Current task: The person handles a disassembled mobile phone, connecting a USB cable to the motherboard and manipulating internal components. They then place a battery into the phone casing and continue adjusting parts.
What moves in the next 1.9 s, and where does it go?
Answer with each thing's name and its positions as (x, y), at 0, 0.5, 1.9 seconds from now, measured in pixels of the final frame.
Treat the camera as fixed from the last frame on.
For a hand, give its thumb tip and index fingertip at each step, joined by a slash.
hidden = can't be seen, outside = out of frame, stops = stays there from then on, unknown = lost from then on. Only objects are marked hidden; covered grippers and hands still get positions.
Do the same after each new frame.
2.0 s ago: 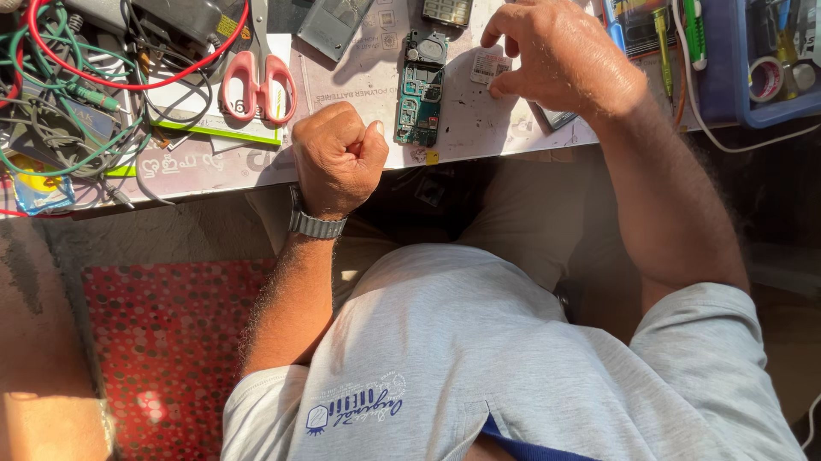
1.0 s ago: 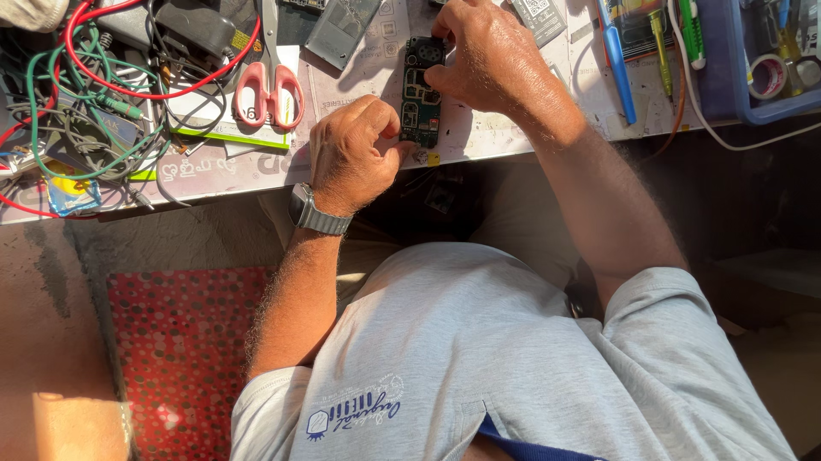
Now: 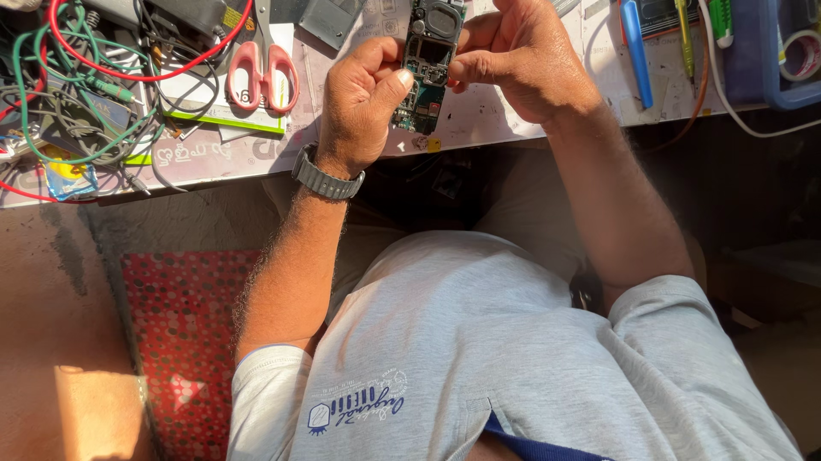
right hand: (455, 71)/outside (445, 70)/(446, 26) (447, 75)/(447, 60)

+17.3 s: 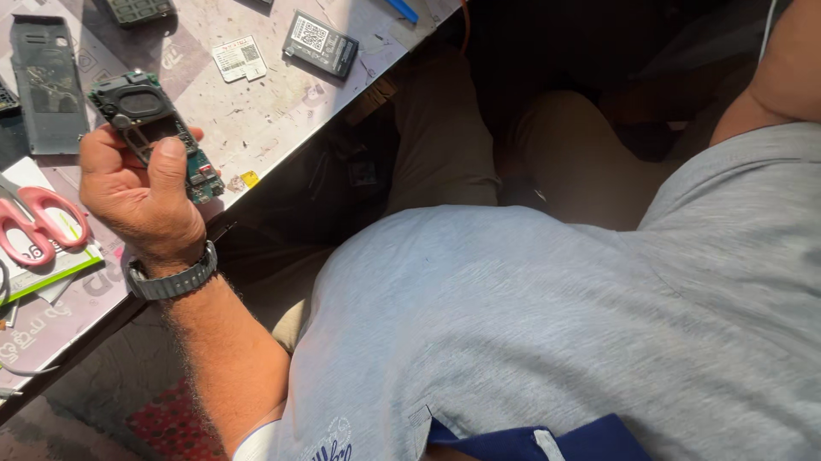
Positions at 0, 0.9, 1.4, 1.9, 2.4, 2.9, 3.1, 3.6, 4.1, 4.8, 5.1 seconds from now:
green phone motherboard with screen: (156, 133) (214, 152) (215, 155) (231, 158) (216, 158) (214, 158) (215, 158) (208, 161) (210, 159) (233, 148) (256, 142)
white USB cable: hidden (401, 114) (394, 120) (396, 115) (399, 113) (406, 120) (404, 117) (405, 116) (400, 113) (399, 100) (409, 96)
left hand: (169, 139)/(145, 127) (203, 146)/(198, 126) (180, 152)/(211, 116) (200, 149)/(226, 124) (185, 146)/(201, 119) (186, 148)/(198, 120) (191, 148)/(201, 121) (185, 155)/(185, 122) (190, 153)/(190, 120) (220, 141)/(229, 111) (247, 135)/(261, 106)

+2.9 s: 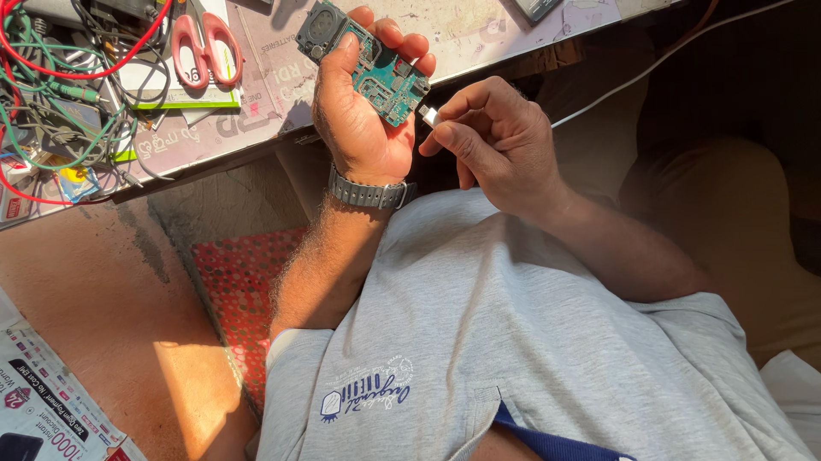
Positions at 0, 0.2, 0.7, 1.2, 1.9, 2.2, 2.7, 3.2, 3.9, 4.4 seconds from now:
green phone motherboard with screen: (366, 64) (367, 65) (360, 65) (363, 64) (392, 61) (417, 63) (439, 67) (448, 68) (454, 71) (455, 68)
white USB cable: (595, 100) (594, 96) (592, 95) (587, 89) (597, 73) (613, 72) (629, 68) (635, 68) (640, 66) (644, 66)
left hand: (346, 43)/(367, 16) (350, 45)/(369, 19) (345, 50)/(355, 14) (350, 50)/(361, 14) (384, 49)/(403, 18) (414, 53)/(439, 24) (435, 67)/(425, 34) (442, 72)/(433, 43) (450, 80)/(441, 45) (451, 80)/(441, 46)
right hand: (445, 126)/(447, 118) (442, 127)/(443, 121) (441, 122)/(442, 119) (444, 127)/(444, 121) (460, 104)/(451, 88) (458, 77)/(441, 80) (467, 62)/(458, 74) (466, 56)/(464, 70) (460, 56)/(463, 68) (456, 54)/(462, 63)

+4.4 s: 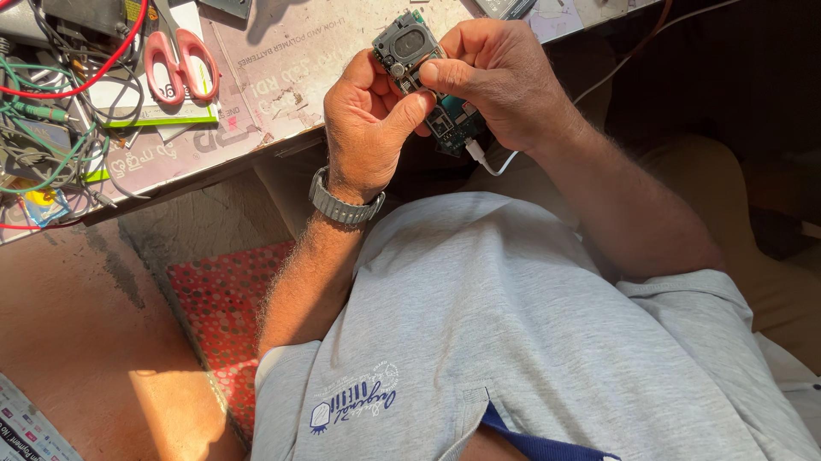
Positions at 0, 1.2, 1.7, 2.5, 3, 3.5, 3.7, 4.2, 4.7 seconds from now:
green phone motherboard with screen: (430, 83) (429, 83) (430, 84) (426, 86) (410, 62) (451, 35) (461, 29) (463, 28) (461, 22)
white USB cable: (605, 78) (603, 74) (603, 75) (597, 74) (607, 69) (666, 31) (668, 33) (655, 28) (669, 21)
left hand: (426, 94)/(415, 62) (427, 91)/(416, 67) (429, 91)/(418, 67) (424, 89)/(412, 63) (412, 76)/(397, 49) (427, 72)/(424, 40) (432, 74)/(432, 49) (429, 71)/(427, 46) (431, 68)/(421, 40)
right hand: (429, 70)/(436, 78) (426, 69)/(446, 79) (427, 71)/(443, 79) (419, 66)/(446, 87) (426, 114)/(444, 43) (492, 67)/(460, 46) (526, 43)/(466, 43) (529, 33)/(466, 34) (525, 26)/(464, 29)

